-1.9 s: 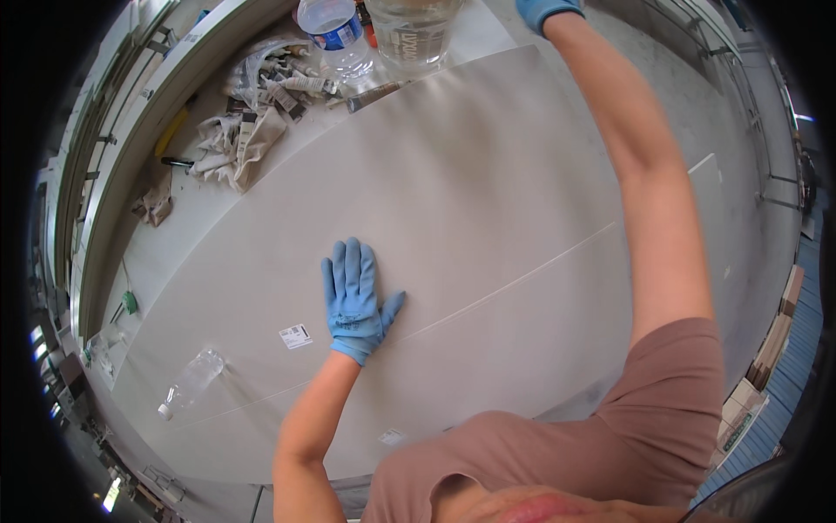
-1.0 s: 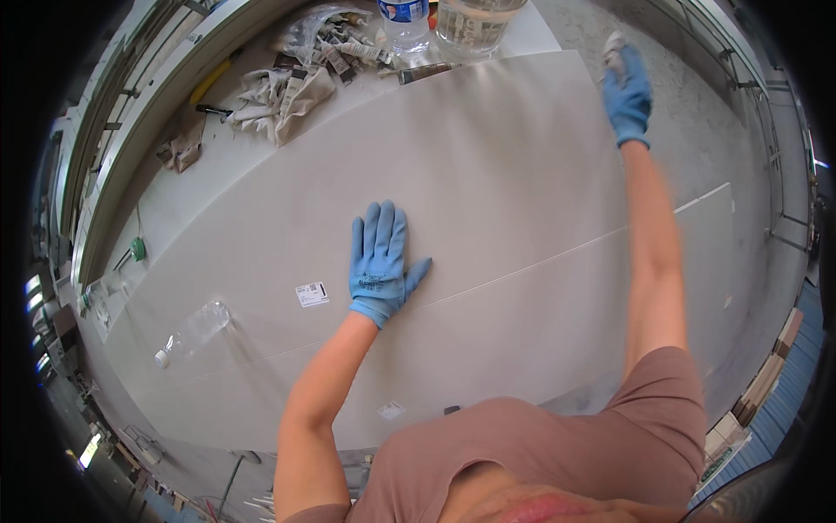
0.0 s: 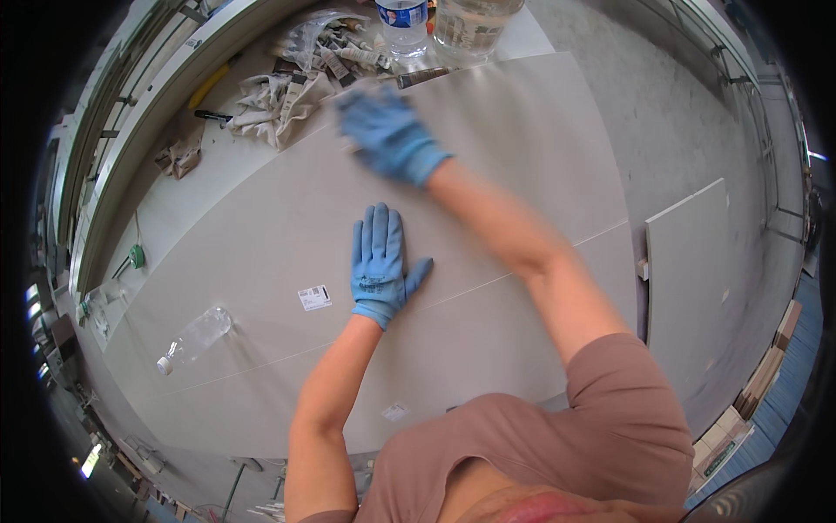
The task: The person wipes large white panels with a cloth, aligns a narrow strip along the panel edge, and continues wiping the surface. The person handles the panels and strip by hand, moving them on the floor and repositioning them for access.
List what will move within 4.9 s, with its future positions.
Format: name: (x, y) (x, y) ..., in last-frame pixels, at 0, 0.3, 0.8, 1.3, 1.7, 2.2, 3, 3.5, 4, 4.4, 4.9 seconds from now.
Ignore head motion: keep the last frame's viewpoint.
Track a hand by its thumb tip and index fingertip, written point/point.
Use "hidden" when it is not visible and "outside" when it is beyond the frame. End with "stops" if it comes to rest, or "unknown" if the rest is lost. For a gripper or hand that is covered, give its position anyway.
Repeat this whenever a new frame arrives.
off-white wiping cloth: (363, 111) (480, 85) (401, 121) (329, 148) (444, 88) (414, 96) (471, 118) (471, 119) (472, 119) (470, 115) (372, 110)
narrow metal scraper blade: (423, 76) (423, 76) (423, 76) (423, 76) (423, 76) (427, 75) (433, 74) (407, 78) (354, 32) hidden hidden
left hand: (425, 261)/(393, 212) (425, 260)/(393, 211) (428, 260)/(394, 211) (431, 256)/(397, 209) (430, 257)/(397, 210) (428, 257)/(396, 212) (414, 74)/(408, 66) (386, 82)/(383, 73) (347, 46)/(321, 36) (354, 220)/(323, 193) (356, 225)/(325, 197)
right hand: (358, 145)/(343, 115) (474, 112)/(469, 89) (394, 155)/(382, 130) (330, 178)/(311, 153) (419, 113)/(420, 92) (388, 128)/(385, 101) (448, 148)/(453, 120) (447, 148)/(452, 117) (445, 147)/(452, 118) (441, 145)/(449, 117) (360, 135)/(356, 107)

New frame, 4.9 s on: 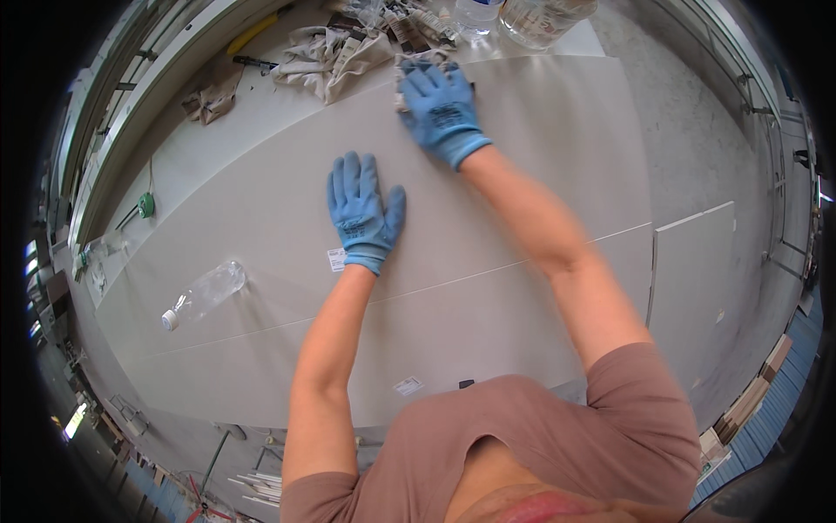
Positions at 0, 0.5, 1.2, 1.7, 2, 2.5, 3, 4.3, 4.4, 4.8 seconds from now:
off-white wiping cloth: (428, 78) (443, 82) (632, 202) (643, 216) (644, 287) (645, 279) (580, 359) (595, 342) (606, 325) (642, 322)
left hand: (398, 189)/(370, 156) (399, 188)/(370, 155) (385, 183)/(360, 154) (379, 179)/(353, 152) (377, 178)/(354, 150) (367, 169)/(342, 143) stops
right hand: (412, 101)/(413, 73) (425, 116)/(423, 91) (597, 200)/(609, 181) (617, 220)/(633, 204) (624, 287)/(638, 274) (627, 285)/(641, 273) (566, 367)/(580, 354) (575, 341)/(598, 327) (584, 324)/(607, 309) (628, 316)/(642, 306)

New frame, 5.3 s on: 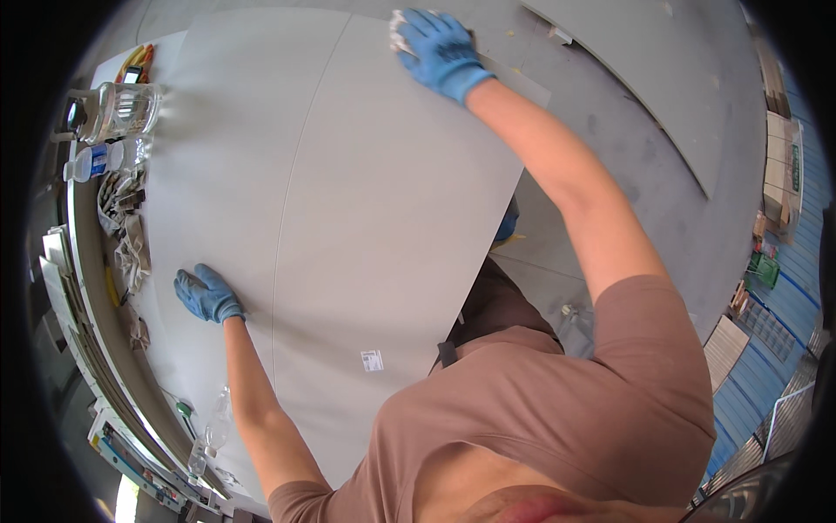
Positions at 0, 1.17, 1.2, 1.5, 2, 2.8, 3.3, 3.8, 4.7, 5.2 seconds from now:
off-white wiping cloth: (418, 33) (511, 74) (511, 73) (510, 72) (430, 46) (374, 130) (413, 305) (516, 68) (407, 177) (406, 195)
clear plastic bottle with white cap: (218, 421) (218, 421) (218, 421) (218, 421) (218, 421) (218, 421) (218, 421) (218, 421) (219, 412) (204, 409)
left hand: (199, 266)/(181, 272) (199, 266)/(182, 272) (199, 267)/(182, 272) (201, 263)/(181, 271) (219, 307)/(196, 308) (246, 406)/(249, 427) (268, 368)/(258, 405) (268, 354)/(252, 389) (215, 410)/(219, 407) (200, 390)/(190, 399)
right hand: (404, 51)/(400, 27) (502, 88)/(504, 66) (503, 88)/(506, 67) (485, 91)/(493, 72) (397, 80)/(401, 55) (357, 164)/(350, 122) (419, 317)/(404, 299) (505, 72)/(512, 53) (434, 139)/(396, 139) (436, 160)/(397, 159)

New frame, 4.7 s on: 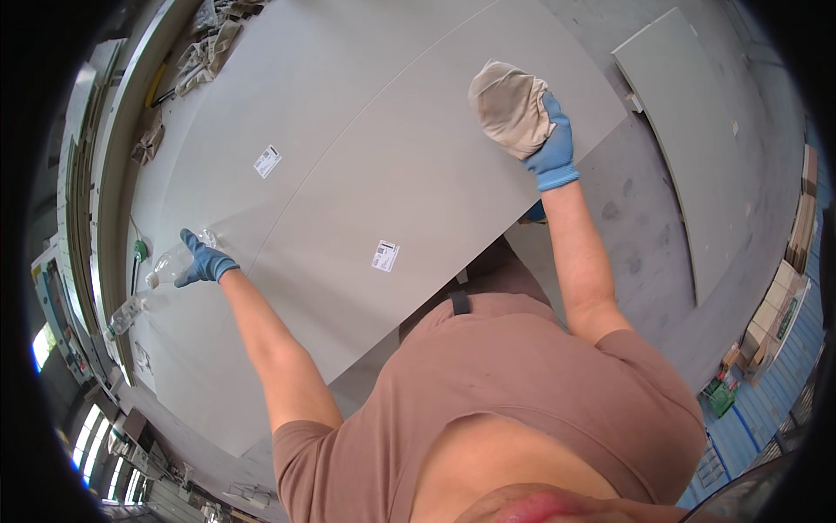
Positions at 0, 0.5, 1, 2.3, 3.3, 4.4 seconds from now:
off-white wiping cloth: (509, 109) (506, 117) (588, 152) (547, 126) (575, 65) (578, 57)
clear plastic bottle with white cap: (180, 259) (177, 229) (469, 124) (554, 172) (368, 26) (321, 34)
left hand: (177, 255)/(180, 261) (183, 212)/(166, 218) (469, 140)/(456, 106) (535, 163)/(525, 180) (379, 30)/(347, 15) (334, 28)/(302, 27)
right hand: (546, 91)/(516, 78) (545, 102)/(513, 89) (620, 149)/(597, 127) (581, 121)/(557, 106) (546, 70)/(563, 50) (576, 62)/(562, 47)

